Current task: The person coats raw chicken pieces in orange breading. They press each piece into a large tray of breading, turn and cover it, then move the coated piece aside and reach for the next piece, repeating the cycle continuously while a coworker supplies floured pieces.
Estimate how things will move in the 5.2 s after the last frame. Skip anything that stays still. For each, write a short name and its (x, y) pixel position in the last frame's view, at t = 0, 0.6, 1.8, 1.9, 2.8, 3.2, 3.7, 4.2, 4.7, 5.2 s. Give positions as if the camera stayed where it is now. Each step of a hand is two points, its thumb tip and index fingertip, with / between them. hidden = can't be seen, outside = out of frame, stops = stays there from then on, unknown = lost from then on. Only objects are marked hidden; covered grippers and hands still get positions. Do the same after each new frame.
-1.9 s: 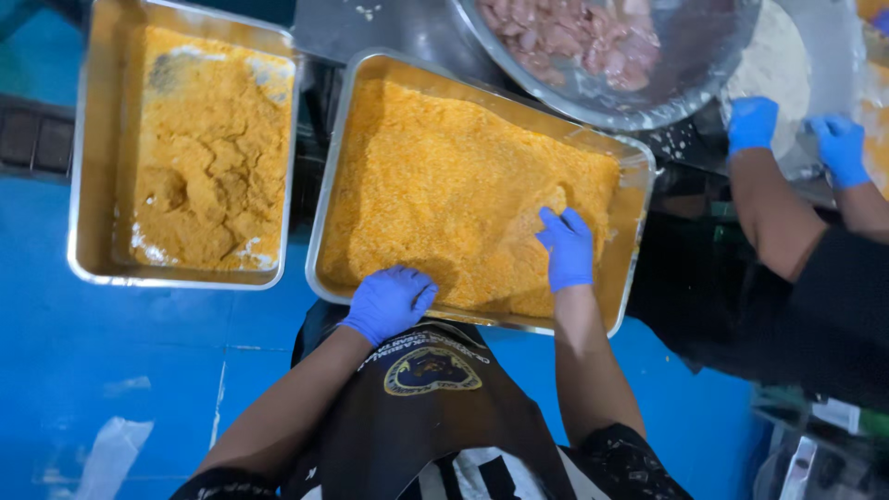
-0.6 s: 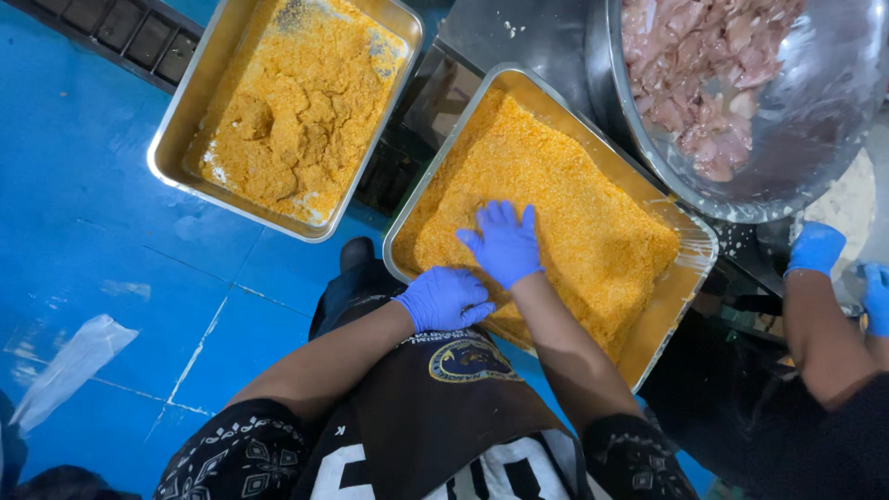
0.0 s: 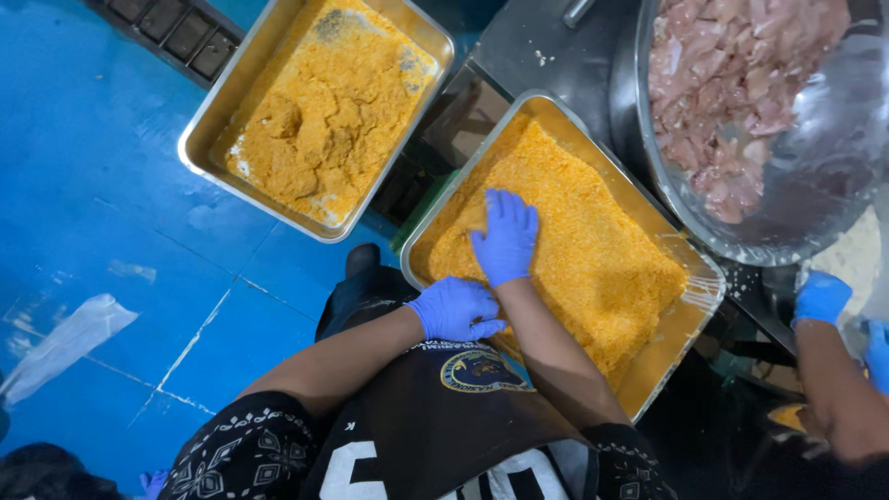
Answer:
left hand: (499, 331)/(486, 321) (496, 326)/(480, 318) (501, 324)/(490, 318) (501, 324)/(489, 317) (502, 318)/(485, 311) (500, 321)/(484, 313) (499, 319)/(483, 311) (498, 320)/(483, 314) (484, 269)/(472, 214) (538, 243)/(509, 214)
right hand: (469, 232)/(489, 193) (540, 210)/(546, 189) (579, 215)/(608, 207) (565, 219)/(595, 210) (520, 196)/(541, 166) (511, 267)/(512, 231) (477, 197)/(489, 156) (528, 239)/(535, 220) (607, 301)/(606, 303) (575, 268)/(541, 255)

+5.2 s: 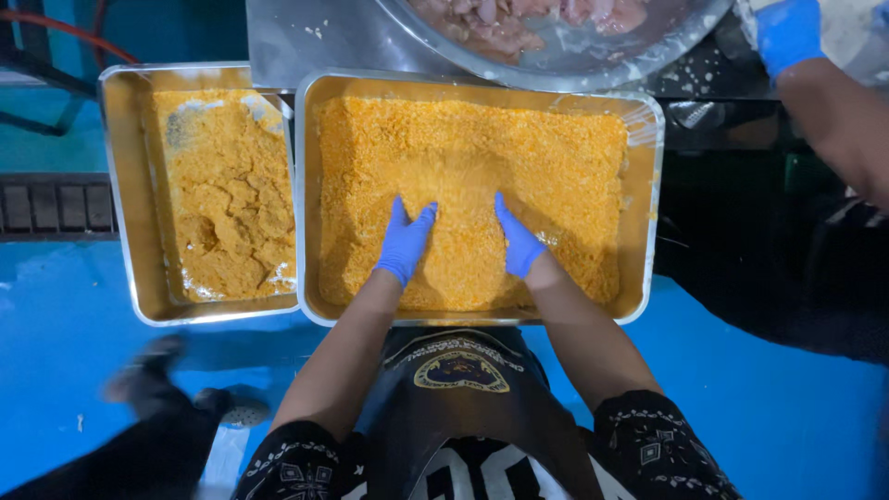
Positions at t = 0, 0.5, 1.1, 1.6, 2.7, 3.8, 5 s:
left hand: (437, 200)/(403, 187) (475, 207)/(475, 173) (458, 212)/(488, 186) (463, 250)/(452, 214) (455, 270)/(406, 224) (428, 200)/(413, 158) (465, 273)/(459, 213)
right hand: (495, 195)/(460, 203) (538, 194)/(535, 185) (523, 226)/(499, 227) (527, 224)/(521, 200) (489, 229)/(453, 239) (429, 223)/(447, 164) (431, 173)/(441, 133)

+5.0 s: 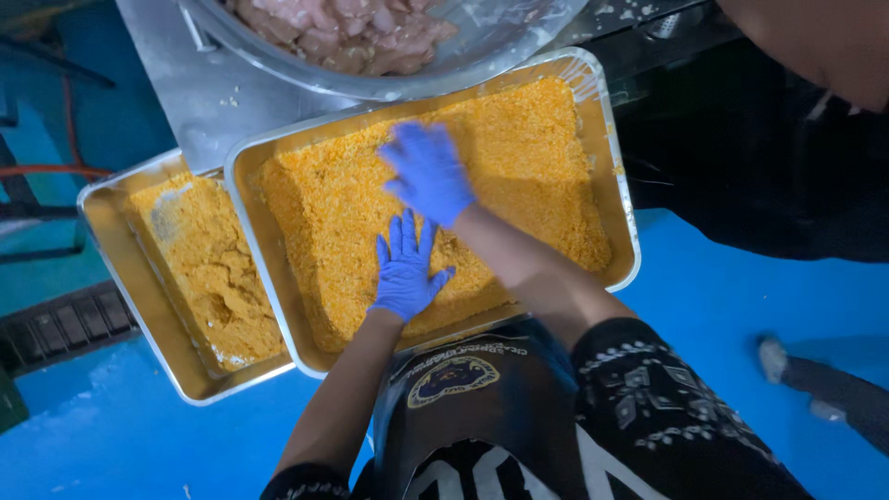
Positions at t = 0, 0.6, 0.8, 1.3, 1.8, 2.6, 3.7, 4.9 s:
left hand: (453, 273)/(428, 218) (398, 253)/(362, 208) (377, 259)/(328, 227) (358, 298)/(317, 263) (359, 329)/(338, 292) (349, 322)/(323, 290) (348, 321)/(345, 310) (357, 324)/(353, 306)
right hand: (389, 191)/(385, 150) (468, 195)/(473, 151) (427, 253)/(439, 190) (324, 230)/(319, 175) (473, 253)/(486, 196) (360, 234)/(374, 181) (393, 236)/(391, 227) (419, 309)/(414, 288)

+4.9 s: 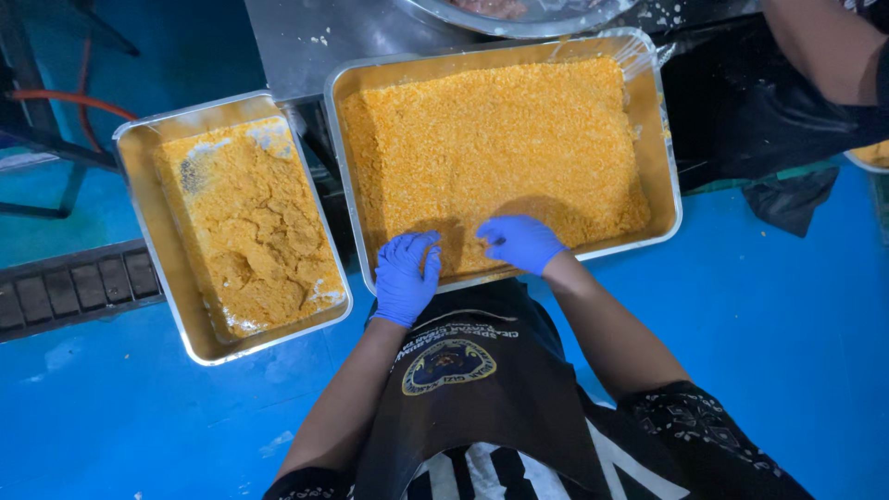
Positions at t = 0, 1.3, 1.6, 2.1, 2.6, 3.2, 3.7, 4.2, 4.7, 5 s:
left hand: (437, 255)/(435, 235) (437, 252)/(434, 229) (435, 251)/(431, 236) (430, 253)/(427, 235) (428, 253)/(427, 234) (426, 243)/(424, 227) (415, 241)/(414, 228) stops
right hand: (486, 255)/(481, 236) (461, 276)/(464, 268) (449, 252)/(444, 236) (531, 210)/(535, 195) (575, 212)/(573, 211) (564, 215)/(578, 203) (561, 200)/(566, 185) (534, 228)/(552, 196) (575, 130)/(576, 117) (525, 229)/(530, 195)

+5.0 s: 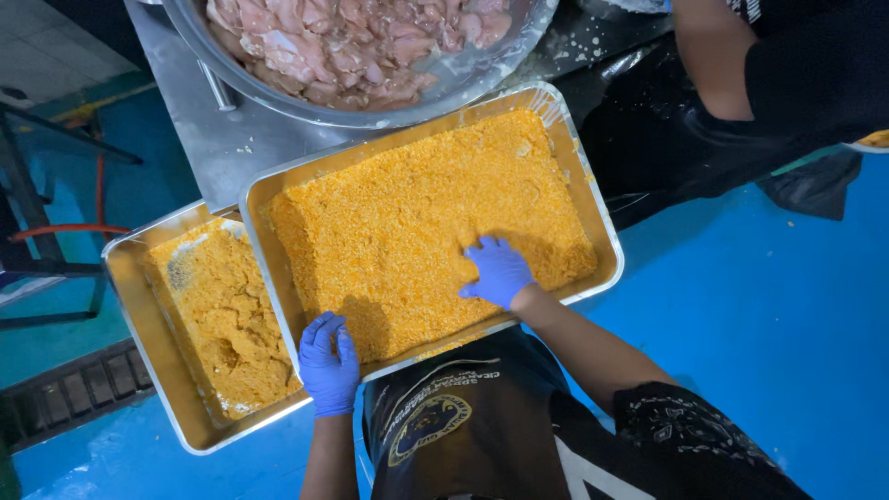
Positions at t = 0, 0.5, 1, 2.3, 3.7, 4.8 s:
right hand: (467, 294)/(469, 257) (532, 154)/(530, 142) (508, 110)/(506, 100) (509, 271)/(519, 274) (522, 265)/(534, 268) (453, 327)/(451, 280)

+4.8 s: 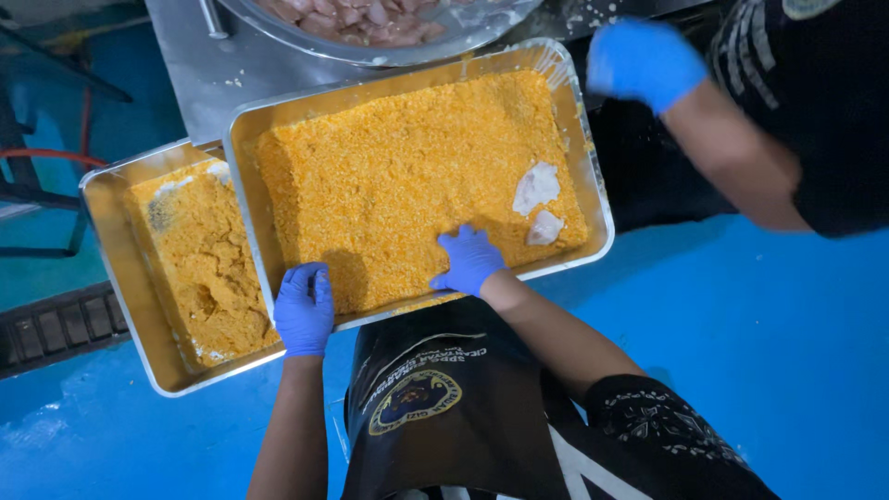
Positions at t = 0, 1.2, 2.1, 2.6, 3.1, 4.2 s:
right hand: (437, 287)/(440, 241) (533, 203)/(547, 201) (555, 211)/(552, 201) (548, 196)/(540, 185) (495, 267)/(489, 255) (462, 259)/(459, 247)

